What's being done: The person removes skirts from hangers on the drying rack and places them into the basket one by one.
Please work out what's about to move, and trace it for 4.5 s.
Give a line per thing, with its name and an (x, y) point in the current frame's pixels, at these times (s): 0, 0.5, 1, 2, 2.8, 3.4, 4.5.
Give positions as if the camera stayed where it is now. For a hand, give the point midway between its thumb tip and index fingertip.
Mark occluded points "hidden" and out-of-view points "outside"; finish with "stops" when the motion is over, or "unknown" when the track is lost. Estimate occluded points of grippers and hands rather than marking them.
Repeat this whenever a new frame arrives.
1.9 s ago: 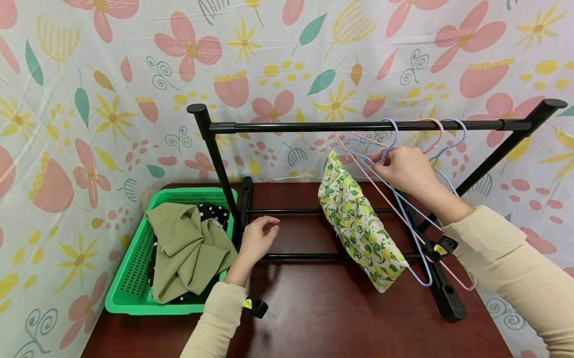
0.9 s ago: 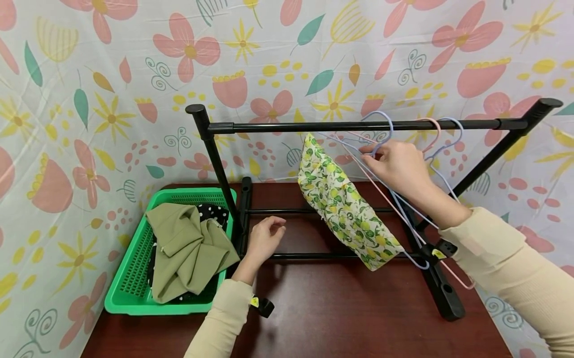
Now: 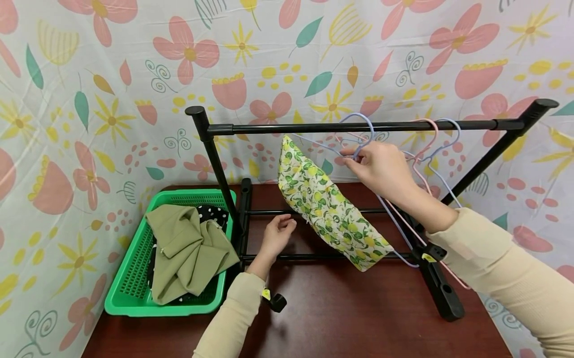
lemon-print skirt: (328, 208) (322, 210) (317, 212) (311, 206) (309, 202) (305, 199) (298, 195)
light blue wire hanger: (361, 185) (350, 186) (344, 187) (350, 184) stops
left hand: (303, 218) (302, 216) (308, 218) (291, 214) (287, 195) (283, 189) (259, 179)
right hand: (363, 166) (341, 158) (338, 162) (356, 164) (355, 164) (358, 160) (361, 160)

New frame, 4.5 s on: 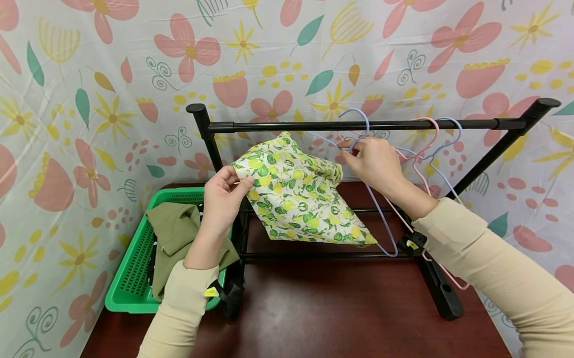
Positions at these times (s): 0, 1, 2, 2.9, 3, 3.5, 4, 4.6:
lemon-print skirt: (299, 193) (291, 190) (266, 188) (196, 228) (187, 226) (171, 219) (160, 214) (146, 206)
light blue wire hanger: (352, 182) (356, 181) (361, 182) (371, 183) (372, 183) (378, 185) stops
left hand: (260, 177) (232, 171) (208, 153) (143, 154) (135, 154) (100, 147) (80, 143) (60, 136)
right hand: (362, 158) (364, 158) (365, 159) (367, 148) (369, 149) (376, 153) (382, 159) (384, 163)

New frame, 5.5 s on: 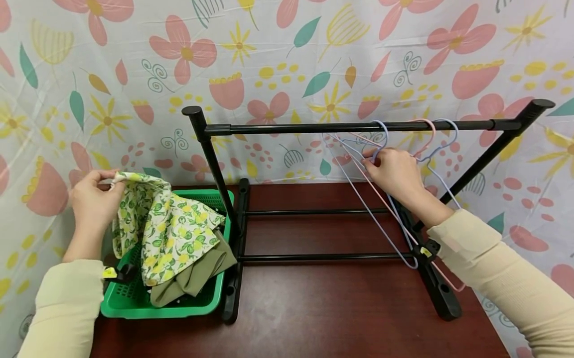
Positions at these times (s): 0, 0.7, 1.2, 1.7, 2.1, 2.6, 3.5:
lemon-print skirt: (168, 227) (182, 233) (186, 234) (189, 232) (189, 229) (188, 229) (188, 235)
left hand: (131, 175) (177, 213) (194, 226) (204, 226) (209, 230) (211, 228) (213, 221)

